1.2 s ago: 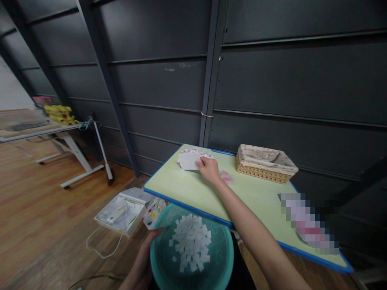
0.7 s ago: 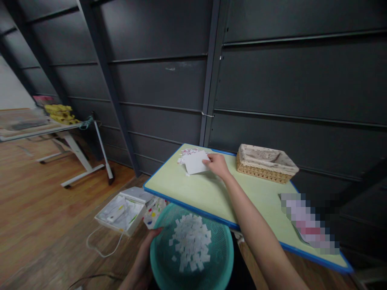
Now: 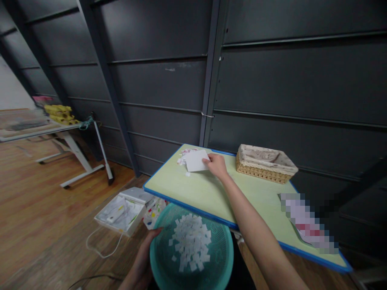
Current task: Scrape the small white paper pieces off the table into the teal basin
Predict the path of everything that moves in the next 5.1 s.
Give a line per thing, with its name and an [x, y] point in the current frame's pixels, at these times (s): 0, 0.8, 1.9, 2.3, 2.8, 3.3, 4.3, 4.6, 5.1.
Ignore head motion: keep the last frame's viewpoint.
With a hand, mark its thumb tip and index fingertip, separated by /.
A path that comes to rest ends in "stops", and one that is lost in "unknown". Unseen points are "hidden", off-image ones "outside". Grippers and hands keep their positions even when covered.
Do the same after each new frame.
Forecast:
white scraper card: [196, 161] [205, 164] [210, 168] [211, 173] [210, 173] [208, 177] [199, 190] [208, 168] [208, 175]
small white paper piece: [188, 174] [200, 177] [203, 184] [202, 188] [201, 192] [198, 195] [194, 210] hidden hidden
right hand: [204, 160]/[203, 160] [213, 161]/[213, 163] [219, 165]/[219, 168] [218, 170]/[222, 172] [217, 170]/[222, 173] [215, 173]/[219, 175] [207, 183]/[209, 184] [216, 168]/[218, 171] [215, 172]/[218, 174]

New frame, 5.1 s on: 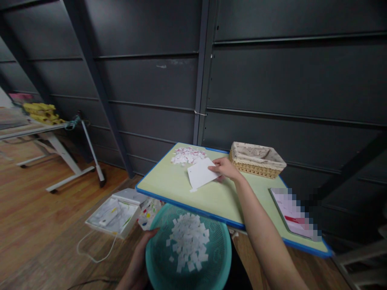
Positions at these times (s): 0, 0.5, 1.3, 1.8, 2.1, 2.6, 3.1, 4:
white scraper card: [202, 173] [197, 161] [188, 164] [193, 164] [194, 164] [194, 164] [175, 182] [164, 178]
right hand: [209, 170]/[211, 172] [204, 161]/[204, 163] [195, 168]/[195, 168] [202, 166]/[202, 166] [203, 164]/[204, 164] [203, 164]/[205, 167] [184, 197]/[179, 196] [169, 192]/[165, 190]

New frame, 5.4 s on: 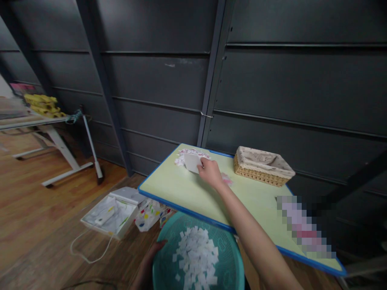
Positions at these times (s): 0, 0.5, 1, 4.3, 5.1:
white scraper card: [193, 163] [202, 165] [207, 164] [208, 173] [202, 170]
left hand: [169, 240]/[173, 241] [170, 239]/[177, 243] [172, 244]/[176, 241] [167, 239]/[170, 235] [164, 237]/[166, 236]
right hand: [200, 166]/[199, 166] [211, 164]/[210, 165] [215, 164]/[213, 162] [218, 168]/[217, 170] [212, 168]/[210, 168]

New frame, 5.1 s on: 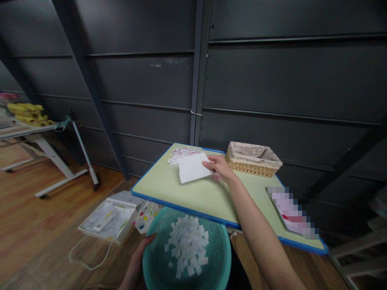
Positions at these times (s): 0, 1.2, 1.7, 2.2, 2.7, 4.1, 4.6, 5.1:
left hand: [160, 235]/[161, 235] [161, 238]/[161, 229] [160, 238]/[161, 232] [160, 237]/[161, 231] [161, 238]/[162, 232] [160, 238]/[160, 230] [160, 237]/[161, 229] [160, 237]/[156, 226]

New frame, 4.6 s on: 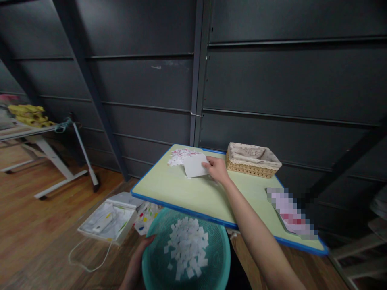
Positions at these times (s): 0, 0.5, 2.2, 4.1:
white scraper card: [195, 166] [195, 165] [191, 169] [197, 157]
teal plastic basin: [186, 252] [187, 252] [186, 251] [179, 249]
left hand: [160, 238]/[161, 230] [160, 238]/[156, 227] [159, 237]/[157, 229] [152, 237]/[152, 238]
right hand: [203, 162]/[201, 162] [203, 163]/[201, 161] [198, 167]/[196, 166] [207, 157]/[205, 155]

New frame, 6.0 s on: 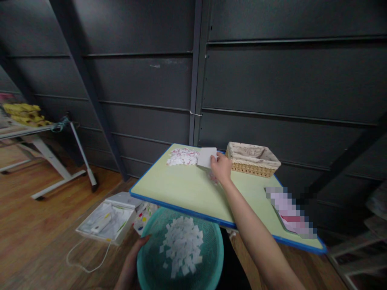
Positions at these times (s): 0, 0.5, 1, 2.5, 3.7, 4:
white scraper card: [207, 157] [200, 157] [196, 157] [197, 162] [197, 160] [192, 161]
right hand: [213, 157]/[213, 155] [207, 158]/[206, 155] [204, 159]/[201, 155] [207, 159]/[205, 156] [205, 158]/[203, 155] [201, 160]/[198, 158]

